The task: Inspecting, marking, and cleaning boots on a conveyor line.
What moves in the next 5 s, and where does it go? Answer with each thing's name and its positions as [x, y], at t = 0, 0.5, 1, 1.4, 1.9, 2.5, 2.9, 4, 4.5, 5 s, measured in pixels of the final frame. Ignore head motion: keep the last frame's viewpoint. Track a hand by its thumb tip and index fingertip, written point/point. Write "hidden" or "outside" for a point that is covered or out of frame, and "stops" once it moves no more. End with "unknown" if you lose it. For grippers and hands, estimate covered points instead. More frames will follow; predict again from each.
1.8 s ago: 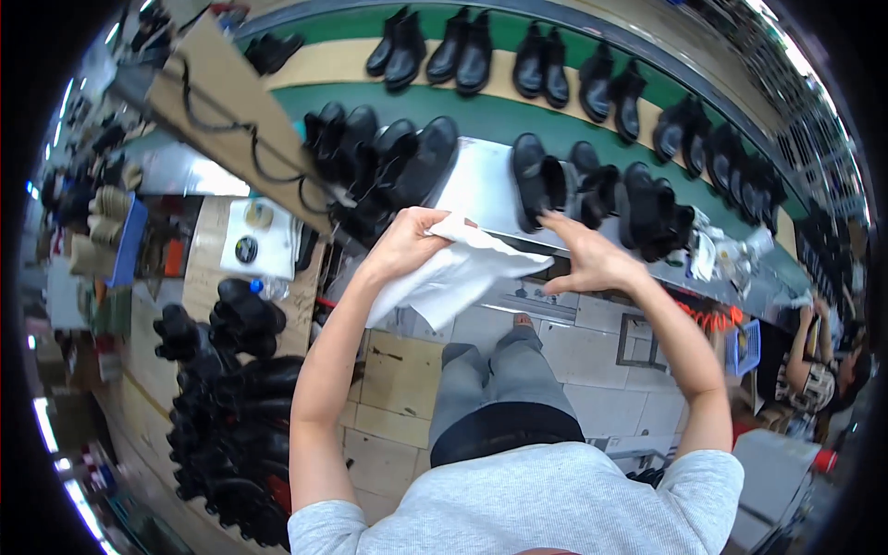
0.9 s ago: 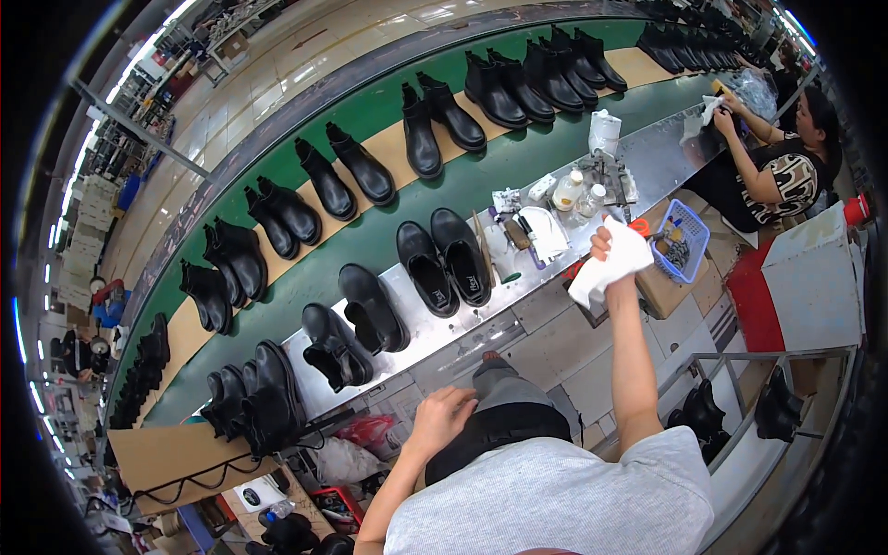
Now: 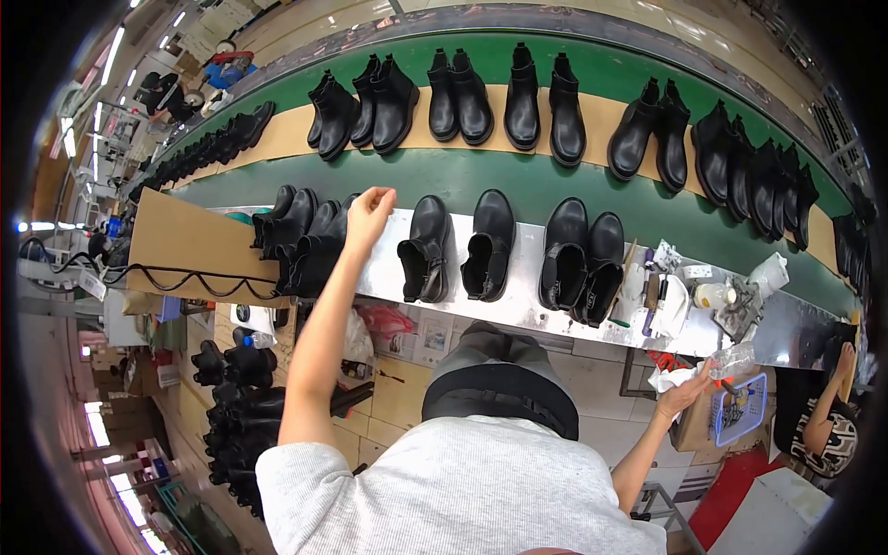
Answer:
large white cloth: [674, 379] [717, 376] [534, 273] [538, 278] [482, 245] [436, 253] [440, 258] [415, 287] [415, 275] [420, 254]
black ankle boot: [425, 250] [435, 254] [407, 211] [420, 258] [421, 263] [415, 271] [422, 275] [425, 277] [421, 278] [424, 269]
left hand: [397, 199]/[395, 202] [449, 227]/[421, 220] [415, 185]/[386, 160] [421, 197]/[413, 186] [408, 180]/[420, 189] [421, 183]/[429, 184] [432, 182]/[439, 187] [428, 190]/[433, 193] [426, 192]/[430, 195] [432, 191]/[438, 194]
right hand: [686, 370]/[712, 359] [744, 350]/[741, 346] [529, 225]/[527, 195] [543, 230]/[522, 213] [450, 218]/[444, 209] [409, 234]/[416, 222] [415, 240]/[424, 222] [410, 260]/[421, 261] [412, 259]/[420, 257] [425, 229]/[434, 229]

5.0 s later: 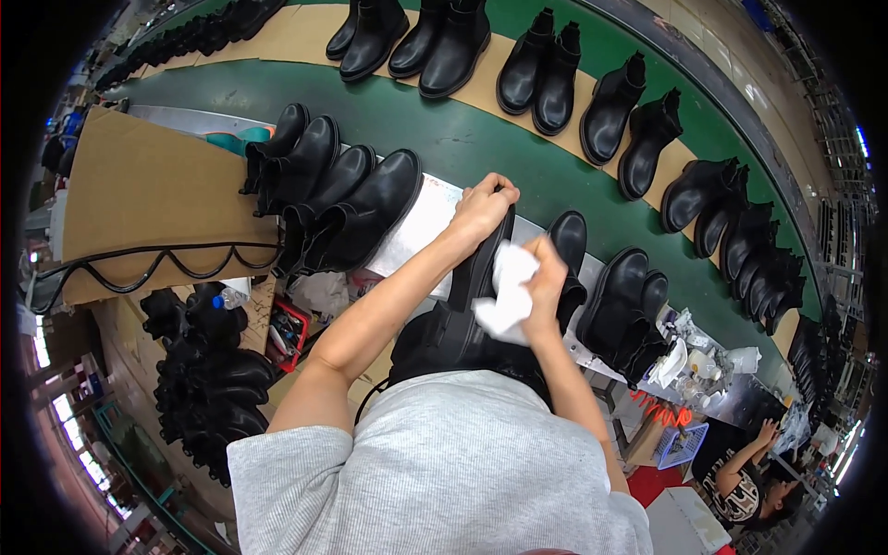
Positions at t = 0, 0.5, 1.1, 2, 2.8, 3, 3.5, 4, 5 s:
large white cloth: [508, 291] [571, 320] [515, 315] [515, 318] [616, 290] [565, 330] [512, 330] [515, 329] [616, 348]
black ankle boot: [475, 277] [485, 293] [474, 294] [474, 294] [491, 295] [491, 291] [481, 293] [479, 292] [499, 292]
left hand: [515, 194]/[514, 194] [517, 187]/[516, 191] [516, 193]/[511, 194] [518, 196]/[514, 200] [526, 191]/[526, 195] [525, 190]/[526, 195] [531, 196]/[528, 194] [528, 200]/[523, 203] [528, 194]/[534, 202]
right hand: [521, 264]/[530, 265] [550, 279]/[540, 272] [503, 288]/[513, 288] [502, 293]/[511, 294] [615, 247]/[616, 246] [558, 301]/[559, 278] [508, 299]/[518, 296] [512, 301]/[515, 299] [629, 312]/[631, 301]

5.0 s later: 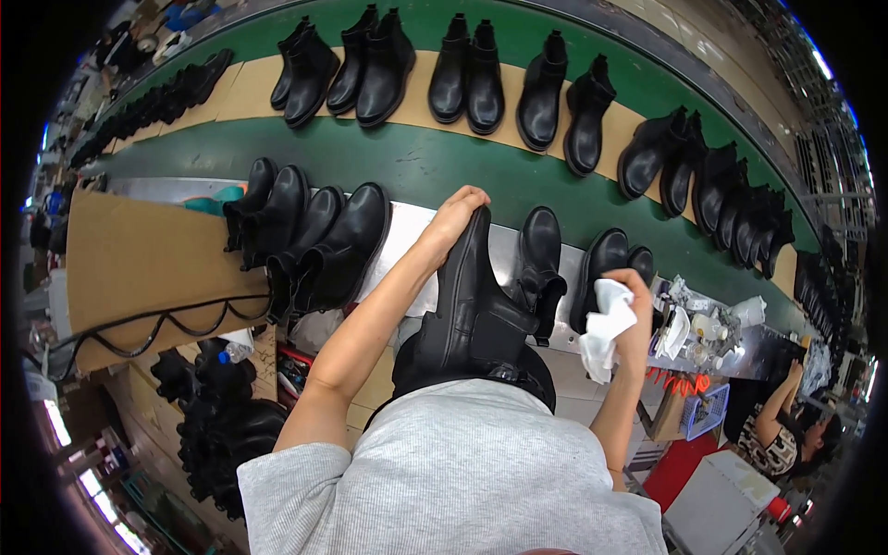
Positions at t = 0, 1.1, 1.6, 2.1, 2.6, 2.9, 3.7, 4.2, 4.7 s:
large white cloth: [606, 327] [514, 319] [520, 305] [563, 254] stops
black ankle boot: [475, 298] [473, 302] [471, 307] [466, 308] [457, 301] [469, 299] [471, 303] [494, 305] [466, 314]
small white rag: [673, 333] [673, 333] [673, 333] [673, 333] [669, 325] [678, 341] hidden hidden [498, 306]
small plastic bottle of cream-colored liquid: [708, 326] [708, 326] [708, 326] [708, 326] [708, 326] [708, 326] [738, 348] [725, 343] [707, 337]
left hand: [481, 199]/[489, 206] [515, 206]/[519, 214] [520, 209]/[524, 216] [487, 195]/[493, 204] [483, 191]/[487, 203] [488, 189]/[493, 201] [490, 192]/[495, 202] [502, 198]/[506, 204] [489, 201]/[496, 206]
right hand: [604, 288]/[604, 277] [509, 289]/[513, 284] [526, 273]/[530, 263] [628, 279]/[640, 259] [672, 336]/[677, 332] [683, 354]/[687, 344] [695, 351]/[722, 341] [708, 344]/[705, 342] [487, 291]/[493, 279]

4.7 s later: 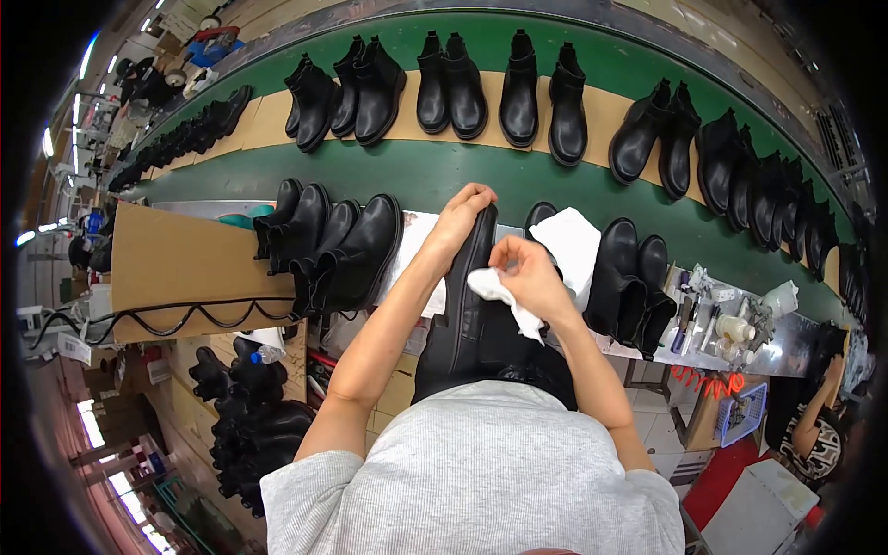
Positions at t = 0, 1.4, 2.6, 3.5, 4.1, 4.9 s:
black ankle boot: [472, 308] [472, 280] [481, 213] [464, 259] [435, 256] [433, 236]
black ankle boot: [540, 222] [540, 222] [519, 217] [502, 259] [539, 268] [474, 251]
small white rag: [502, 298] [608, 260] [692, 281] stops
left hand: [487, 198]/[495, 202] [474, 183]/[489, 185] [452, 216]/[460, 227] [480, 242]/[442, 206] [405, 205]/[459, 181] [450, 281]/[433, 279]
right hand: [489, 283]/[493, 271] [632, 232]/[617, 202] [547, 218]/[520, 229] [488, 241]/[535, 222] [564, 229]/[524, 214] [549, 264]/[558, 241]

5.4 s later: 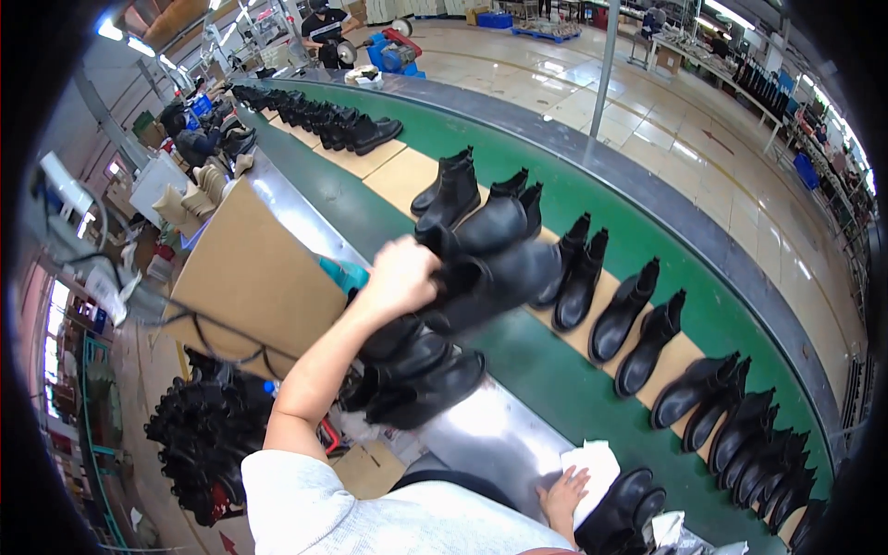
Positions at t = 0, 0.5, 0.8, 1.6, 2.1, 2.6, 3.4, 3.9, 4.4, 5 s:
large white cloth: [594, 469] hidden hidden [591, 488] stops
black ankle boot: [479, 233] [390, 106] [389, 142] [391, 149] stops
black ankle boot: [497, 284] [407, 127] [400, 158] stops
black ankle boot: hidden hidden [362, 121] [490, 141] [526, 409] [518, 414] [507, 421] [508, 423] [524, 421] [530, 414]
black ankle boot: hidden hidden [371, 128] [488, 190] [541, 446] [531, 439] [553, 445] [573, 458] [571, 447] [568, 428]
left hand: [433, 286]/[428, 275] [383, 132]/[381, 132] [381, 154]/[374, 148] [464, 175]/[459, 171] [498, 466]/[507, 460] [492, 374]/[513, 402] [505, 402]/[528, 419] [507, 400]/[523, 416] [515, 398]/[520, 400] [507, 394]/[512, 405]
right hand: [536, 494]/[576, 470] [580, 479]/[581, 463] [566, 500]/[583, 480] [577, 511]/[587, 507] [539, 472]/[540, 453] [562, 455]/[536, 450] [568, 460]/[557, 451] [564, 460]/[574, 452] [597, 450]/[586, 441] [582, 449]/[562, 438]

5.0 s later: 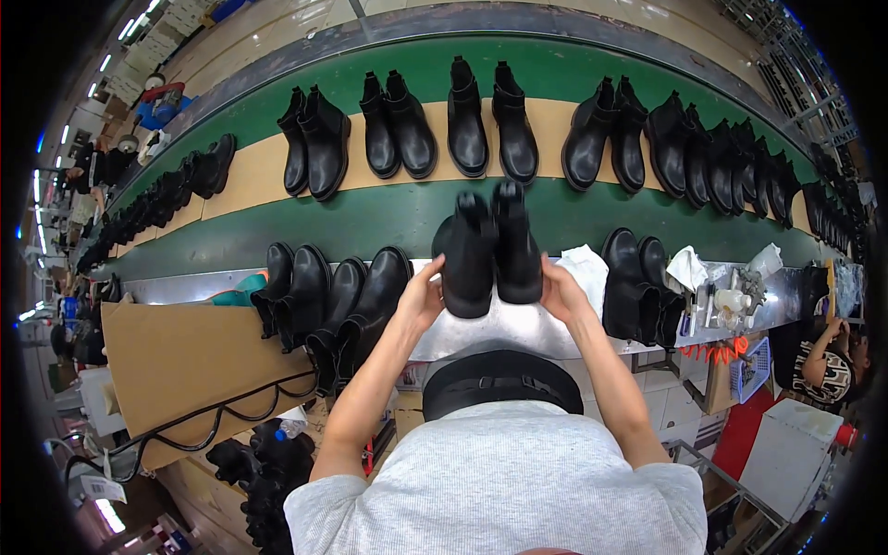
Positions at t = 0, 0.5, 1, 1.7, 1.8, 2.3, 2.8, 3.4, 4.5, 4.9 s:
black ankle boot: [468, 257] [456, 294] [435, 297] [428, 324] [429, 332] [447, 232] [458, 269] [450, 293] [437, 277] [447, 274]
black ankle boot: [515, 243] [507, 285] [551, 287] [547, 303] [529, 297] [522, 218] [513, 261] [520, 264] stops
small white rag: [685, 268] [685, 268] [685, 268] [685, 268] [685, 268] [685, 268] [685, 268] [682, 267] [666, 271] [666, 271]
left hand: [439, 259]/[453, 264] [469, 276]/[429, 248] [437, 258]/[452, 241] [410, 279]/[447, 288] [405, 284]/[453, 295] [419, 233]/[420, 235] [436, 270]/[430, 270] [443, 359]/[445, 351] [395, 263]/[435, 260] [418, 265]/[450, 260]
right hand: [546, 251]/[521, 257] [492, 268]/[536, 234] [557, 253]/[525, 243] [564, 270]/[534, 283] [556, 295]/[528, 289] [540, 241]/[550, 222] [538, 274]/[527, 260] [663, 279]/[663, 285] [472, 274]/[470, 289] [473, 263]/[482, 281]

